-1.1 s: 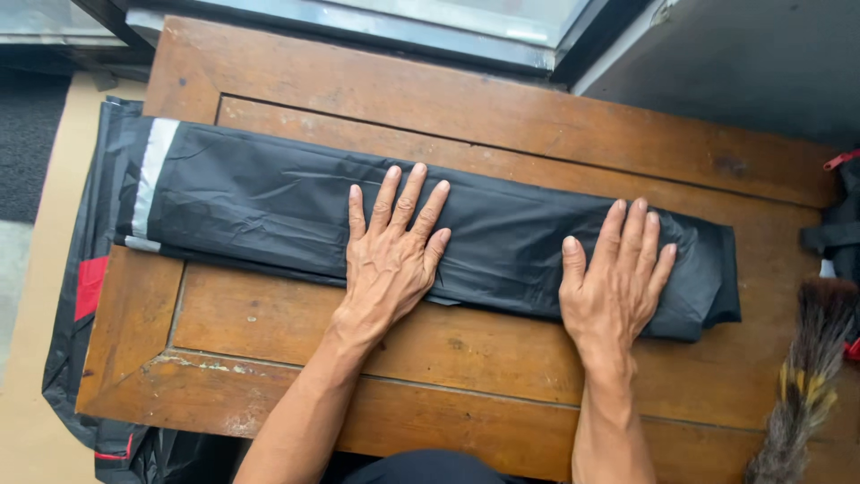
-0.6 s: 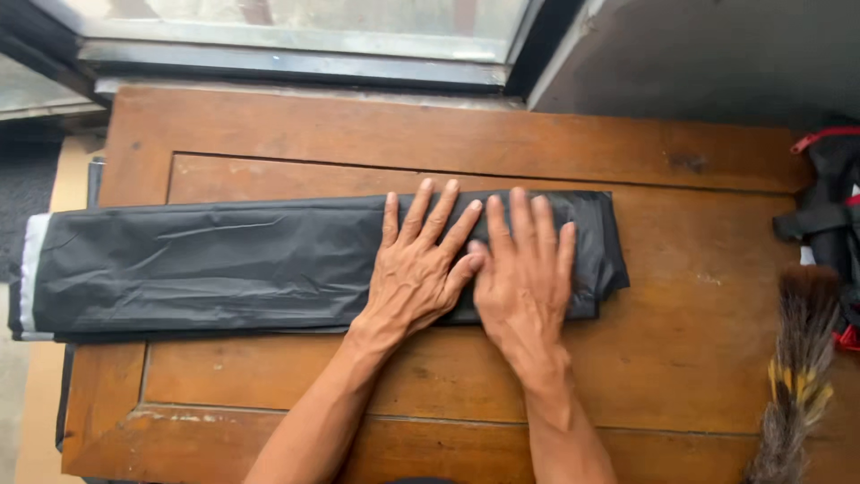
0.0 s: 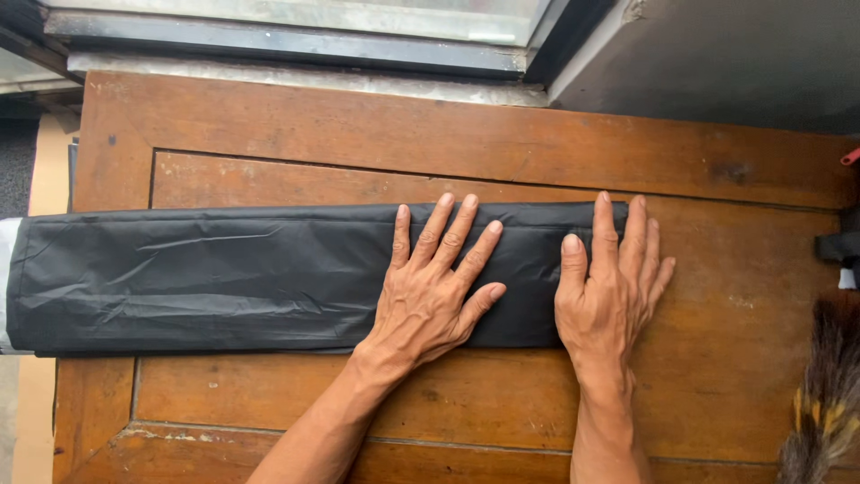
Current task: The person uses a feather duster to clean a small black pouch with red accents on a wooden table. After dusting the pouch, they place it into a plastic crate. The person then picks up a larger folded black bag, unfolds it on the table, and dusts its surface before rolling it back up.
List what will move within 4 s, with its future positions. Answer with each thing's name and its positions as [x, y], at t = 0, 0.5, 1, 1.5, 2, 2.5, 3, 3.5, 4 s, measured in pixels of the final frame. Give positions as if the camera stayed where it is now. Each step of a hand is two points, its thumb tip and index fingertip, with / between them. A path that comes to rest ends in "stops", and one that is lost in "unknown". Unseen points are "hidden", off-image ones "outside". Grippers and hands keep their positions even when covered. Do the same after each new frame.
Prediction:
folded black bag with silver stripe: [309, 278] [291, 279] [277, 275] [278, 273] [279, 280] [274, 287] [278, 282] [284, 288] [282, 288]
left hand: [507, 285]/[503, 223] [497, 278]/[495, 220] [496, 265]/[492, 204] [494, 262]/[489, 203] [461, 257]/[471, 233] [466, 265]/[472, 245] [466, 265]/[475, 244] stops
right hand: [570, 240]/[603, 196] [567, 238]/[598, 194] [563, 226]/[594, 179] [560, 221]/[590, 175] [555, 222]/[585, 178] stops

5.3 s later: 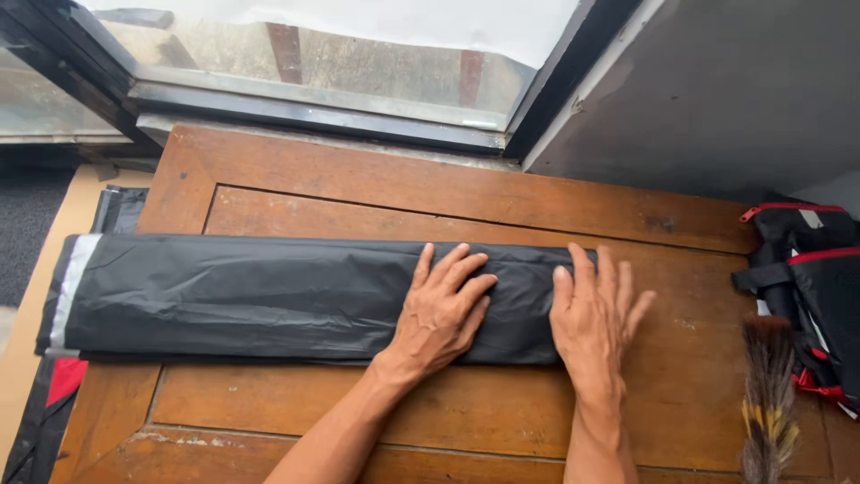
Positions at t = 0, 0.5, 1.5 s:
folded black bag with silver stripe: [331, 301] [387, 305] [404, 293]
left hand: [489, 298]/[496, 279] [515, 319]/[526, 287] [532, 376]/[550, 303]
right hand: [559, 273]/[575, 248] [539, 268]/[570, 237] [569, 274]/[593, 249]

